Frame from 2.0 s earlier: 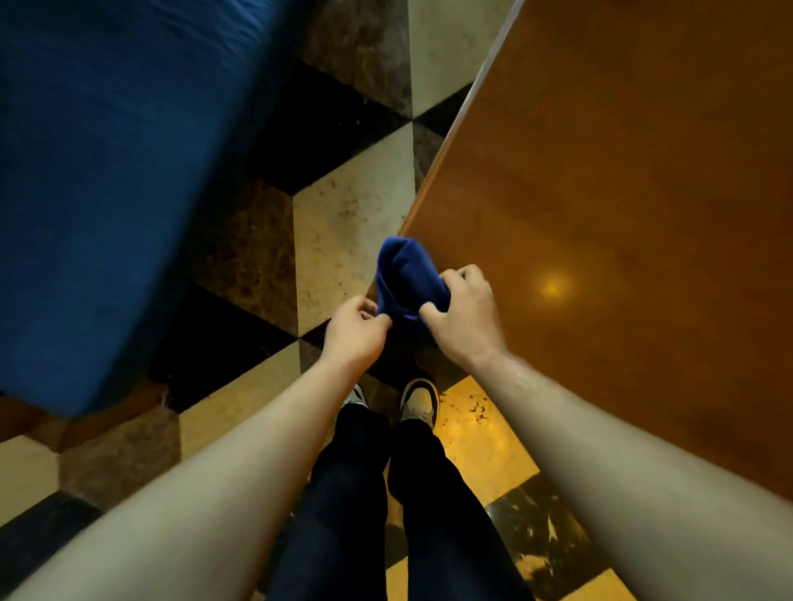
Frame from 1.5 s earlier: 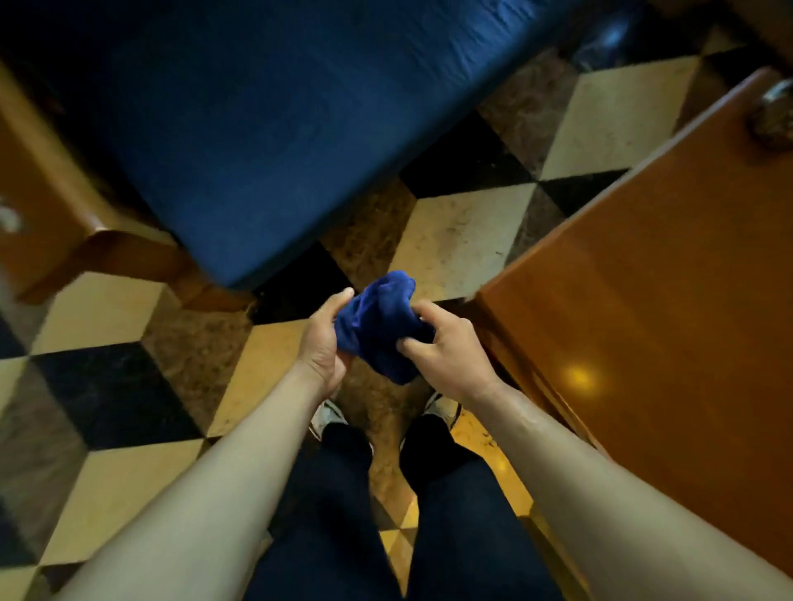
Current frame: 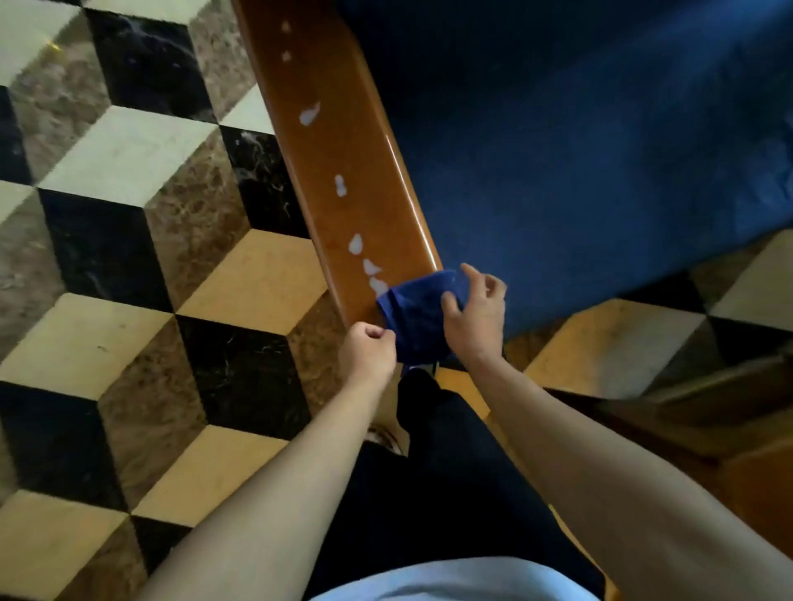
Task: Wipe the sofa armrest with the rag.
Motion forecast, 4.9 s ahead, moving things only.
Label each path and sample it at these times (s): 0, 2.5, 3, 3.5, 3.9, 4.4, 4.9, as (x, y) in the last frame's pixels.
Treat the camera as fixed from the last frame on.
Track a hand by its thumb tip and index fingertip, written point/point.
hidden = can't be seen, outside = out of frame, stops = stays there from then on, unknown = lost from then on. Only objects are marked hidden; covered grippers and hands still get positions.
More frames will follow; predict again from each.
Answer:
dark blue rag: (419, 316) (444, 334) (375, 357) (358, 334) (304, 184) (325, 248) (335, 253)
right hand: (447, 293)/(466, 267) (463, 304)/(465, 312) (402, 348)/(398, 362) (381, 331)/(365, 330) (327, 166)/(317, 192) (336, 236)/(327, 262) (319, 228)/(358, 249)

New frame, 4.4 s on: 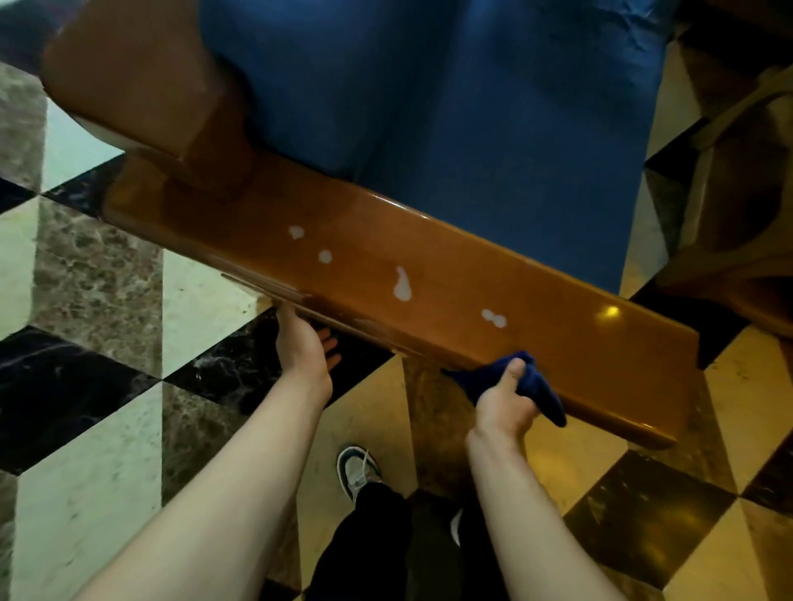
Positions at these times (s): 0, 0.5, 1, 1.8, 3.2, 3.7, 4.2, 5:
dark blue rag: (506, 382) (536, 376) (429, 268) (307, 222) (370, 225) (293, 249) (505, 337) (469, 490)
left hand: (287, 300)/(314, 309) (306, 290)/(328, 289) (291, 287)/(309, 278) (195, 258)/(235, 262) (237, 293)/(283, 299) (207, 254)/(238, 258) (417, 346)/(441, 340) (478, 478)/(481, 464)
right hand: (519, 363)/(509, 392) (490, 371)/(549, 353) (372, 296)/(394, 235) (226, 246)/(275, 184) (308, 223)/(352, 184) (261, 273)/(247, 214) (480, 359)/(469, 309) (495, 527)/(474, 468)

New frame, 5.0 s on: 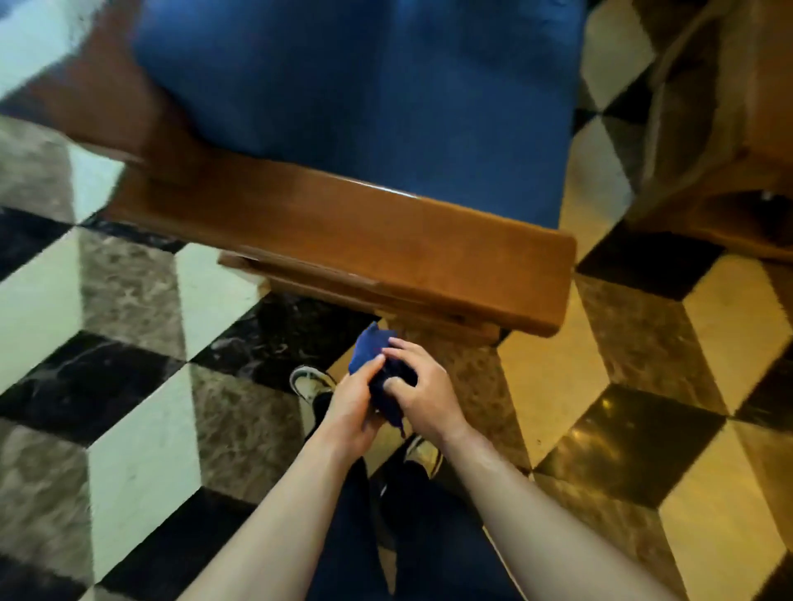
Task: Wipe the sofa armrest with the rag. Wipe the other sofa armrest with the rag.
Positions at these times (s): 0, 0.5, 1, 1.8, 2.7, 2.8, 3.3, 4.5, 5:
dark blue rag: (379, 369) (114, 362) outside outside outside outside outside outside outside
left hand: (386, 360)/(397, 357) (99, 363)/(113, 347) outside outside outside outside outside outside outside
right hand: (389, 384)/(383, 353) (94, 335)/(101, 330) outside outside outside outside outside outside outside

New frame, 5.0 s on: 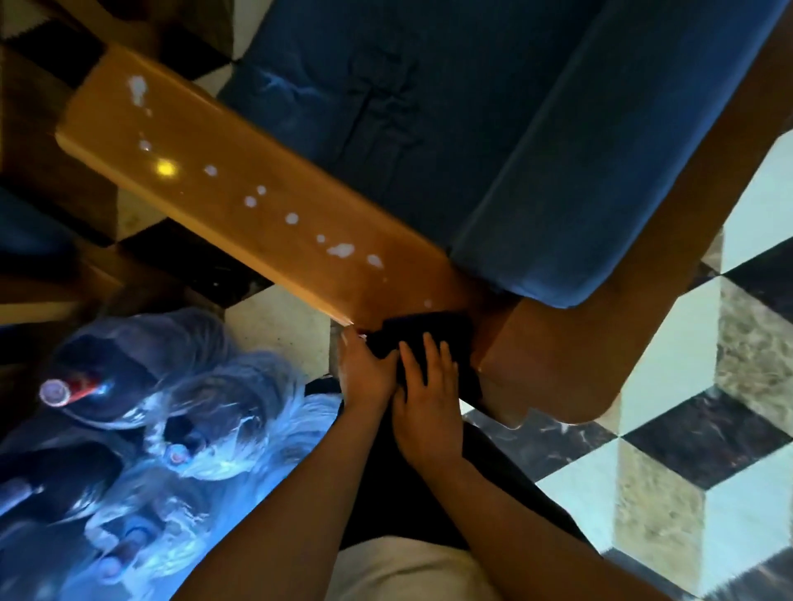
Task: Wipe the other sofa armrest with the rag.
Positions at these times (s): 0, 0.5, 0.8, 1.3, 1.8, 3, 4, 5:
dark blue rag: (421, 347) (413, 308) (384, 251) (361, 239) (305, 260) (230, 182) (208, 153) (176, 164)
left hand: (397, 350)/(371, 336) (299, 293)/(317, 307) (236, 259)/(265, 259) (219, 252)/(249, 250) (208, 255)/(254, 256) (146, 218)/(187, 218) (100, 194)/(147, 191) (85, 210)/(134, 206)
right hand: (402, 384)/(411, 345) (389, 308)/(398, 283) (355, 230)/(386, 203) (342, 221)/(358, 203) (277, 285)/(257, 244) (194, 204)/(206, 154) (167, 165)/(208, 108) (162, 212)/(135, 149)

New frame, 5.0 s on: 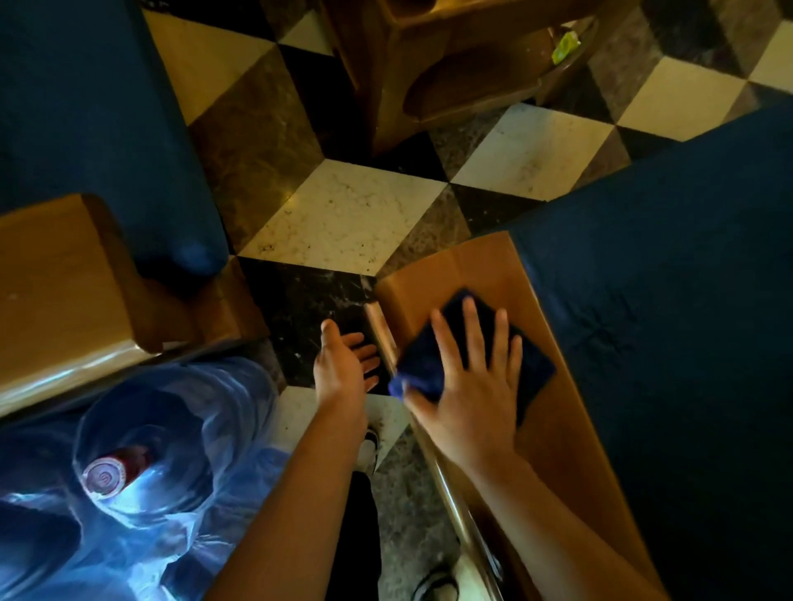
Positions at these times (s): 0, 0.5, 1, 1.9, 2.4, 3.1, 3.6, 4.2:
dark blue rag: (471, 362) (497, 450) outside outside (55, 457) (26, 333) outside outside
left hand: (327, 323)/(365, 335) (417, 423)/(434, 429) outside outside (12, 510)/outside (19, 421)/(50, 395) outside outside
right hand: (410, 386)/(436, 314) (438, 487)/(473, 423) outside outside (47, 394)/(66, 360) (10, 419)/outside outside outside

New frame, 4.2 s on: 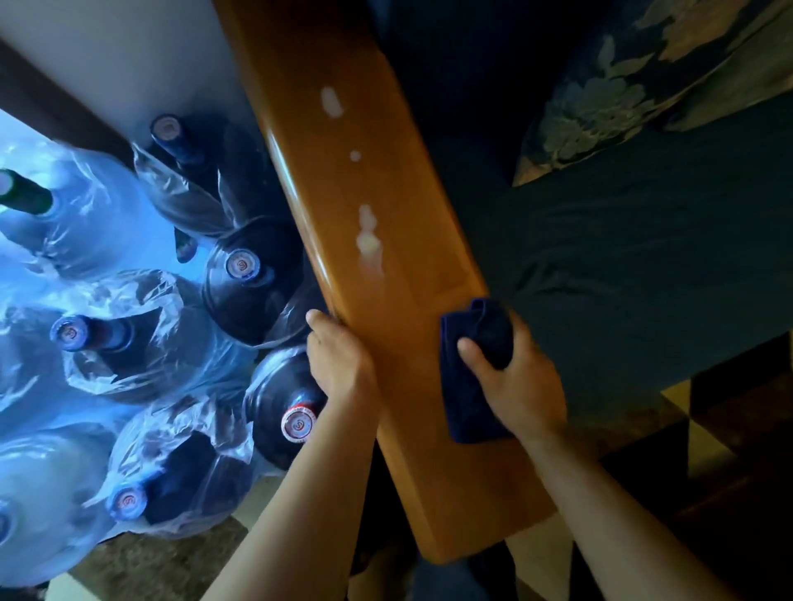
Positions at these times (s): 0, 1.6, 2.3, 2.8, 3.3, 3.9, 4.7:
dark blue rag: (477, 369) hidden hidden hidden (274, 110) (354, 95) (339, 273)

